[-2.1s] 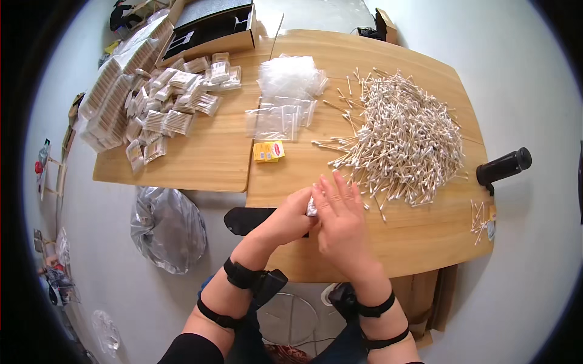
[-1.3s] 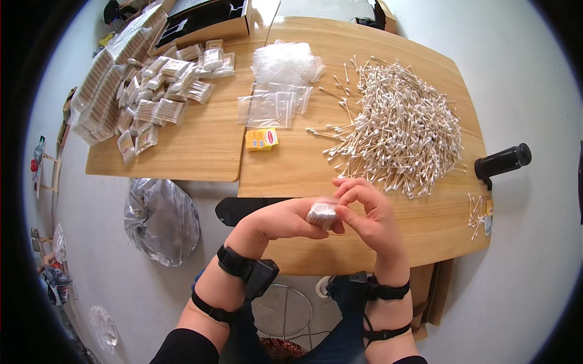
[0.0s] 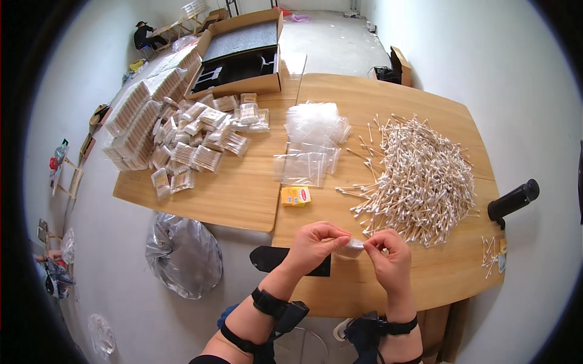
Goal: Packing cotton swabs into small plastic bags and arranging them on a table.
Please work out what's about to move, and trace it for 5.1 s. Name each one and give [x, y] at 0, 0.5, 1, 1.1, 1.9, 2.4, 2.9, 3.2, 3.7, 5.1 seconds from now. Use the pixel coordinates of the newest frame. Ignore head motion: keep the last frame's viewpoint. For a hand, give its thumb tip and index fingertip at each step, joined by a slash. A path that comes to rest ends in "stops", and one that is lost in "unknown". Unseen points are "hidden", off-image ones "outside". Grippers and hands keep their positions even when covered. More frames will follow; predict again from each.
small plastic bag filled with cotton swabs: [350, 248] [354, 251] [355, 250] [356, 247] [355, 246] [358, 243] [355, 245] [367, 248] [354, 243] hidden
left hand: [345, 240]/[348, 239] [355, 245]/[353, 242] [356, 246]/[352, 242] [352, 244]/[349, 241] [353, 244]/[349, 242] [352, 238]/[355, 236] [348, 236]/[358, 237] [355, 240]/[361, 237] [346, 233]/[356, 233] [259, 187]/[265, 185]

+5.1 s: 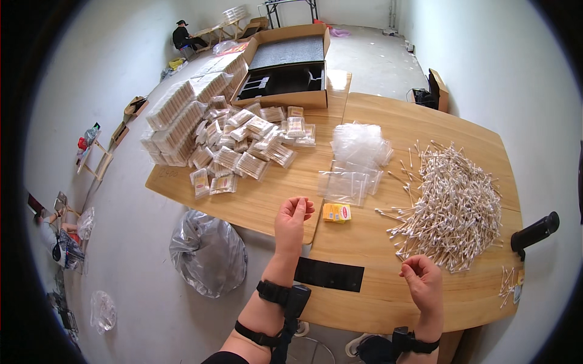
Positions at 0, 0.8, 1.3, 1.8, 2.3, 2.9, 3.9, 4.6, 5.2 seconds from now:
empty clear zip bag: hidden [321, 185] [404, 253] [378, 291] [376, 297] [351, 293] [267, 255] [295, 265] [304, 268]
left hand: [301, 199]/[306, 198] [333, 193]/[324, 177] [384, 282]/[394, 253] [379, 263]/[380, 265] [371, 281]/[366, 286] [354, 311]/[367, 275] [293, 268]/[307, 252] [320, 281]/[342, 254] [371, 259]/[379, 250]
right hand: [402, 266]/[403, 265] [407, 262]/[407, 262] [398, 257]/[398, 252] [383, 274]/[382, 282] [382, 289]/[381, 295] [363, 312]/[348, 301] [403, 274]/[397, 266] [421, 272]/[429, 269] [392, 277]/[394, 272]

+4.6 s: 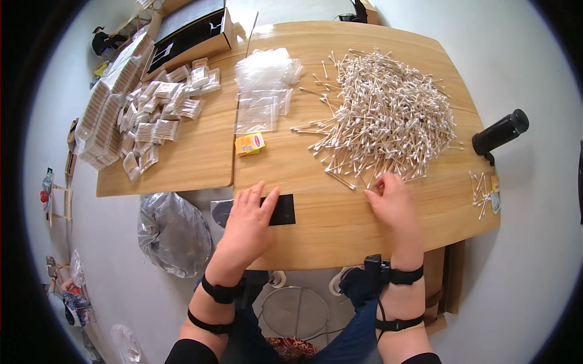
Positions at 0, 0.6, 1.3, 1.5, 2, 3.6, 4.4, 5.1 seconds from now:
small bunch of cotton swabs: hidden [318, 192] [317, 195] [319, 196] [323, 200] [309, 200] stops
left hand: [259, 224]/[271, 189] [303, 186]/[308, 175] [312, 191]/[310, 188] [312, 190]/[309, 188] [314, 202]/[314, 200] [288, 173]/[302, 167] [311, 188]/[313, 176] [303, 181]/[303, 171]
right hand: [368, 190]/[378, 186] [335, 201]/[334, 196] [344, 194]/[344, 191] [348, 194]/[347, 189] [355, 196]/[358, 193] [317, 183]/[316, 165] [344, 184]/[342, 179] [337, 186]/[336, 183]

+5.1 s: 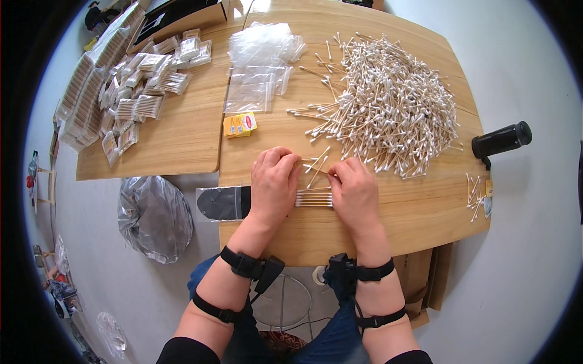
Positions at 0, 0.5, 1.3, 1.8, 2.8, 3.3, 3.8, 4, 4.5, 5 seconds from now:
left hand: [296, 168]/[297, 157] [294, 168]/[298, 166] [306, 181]/[306, 175] [291, 173]/[296, 170] [310, 181]/[308, 176] [309, 176]/[303, 173] [300, 162]/[299, 160] [298, 158]/[305, 153] [322, 178]/[327, 167] [320, 189]/[321, 178]
right hand: [333, 176]/[333, 174] [329, 179]/[330, 175] [337, 183]/[339, 182] [342, 180]/[344, 179] [336, 172]/[340, 169] [341, 174]/[338, 172] [335, 183]/[330, 180] [346, 172]/[342, 166] [349, 170]/[349, 165] [357, 175]/[352, 172]

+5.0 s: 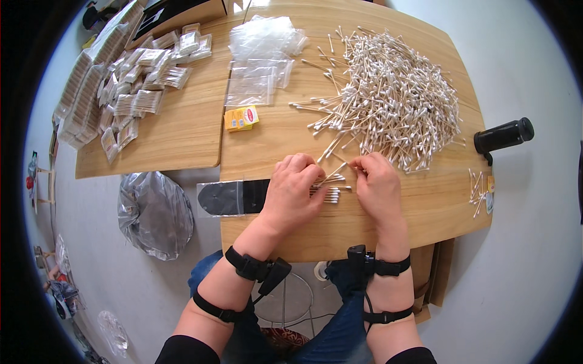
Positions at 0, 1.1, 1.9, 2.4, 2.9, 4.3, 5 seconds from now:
left hand: [322, 183]/[324, 172] [317, 173]/[315, 170] [319, 168]/[321, 153] [324, 176]/[325, 165] [294, 157]/[314, 147] [332, 203]/[321, 163] [332, 202]/[323, 163]
right hand: [360, 169]/[355, 166] [408, 169]/[404, 164] [362, 171]/[360, 165] [358, 173]/[361, 169] [342, 176]/[335, 169] [379, 163]/[362, 149] [380, 160]/[361, 151]

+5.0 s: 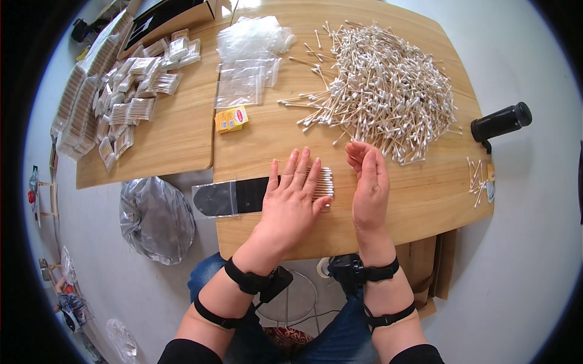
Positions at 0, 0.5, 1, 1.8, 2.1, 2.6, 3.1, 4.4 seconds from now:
small bunch of cotton swabs: [319, 185] [315, 185] [304, 183] [317, 182] stops
left hand: [327, 197]/[315, 159] [312, 171]/[304, 141] [269, 163]/[289, 140] [314, 189]/[310, 157] unknown
right hand: [372, 152]/[353, 145] [352, 164]/[338, 150] [331, 161]/[319, 145] [340, 180]/[333, 194] unknown

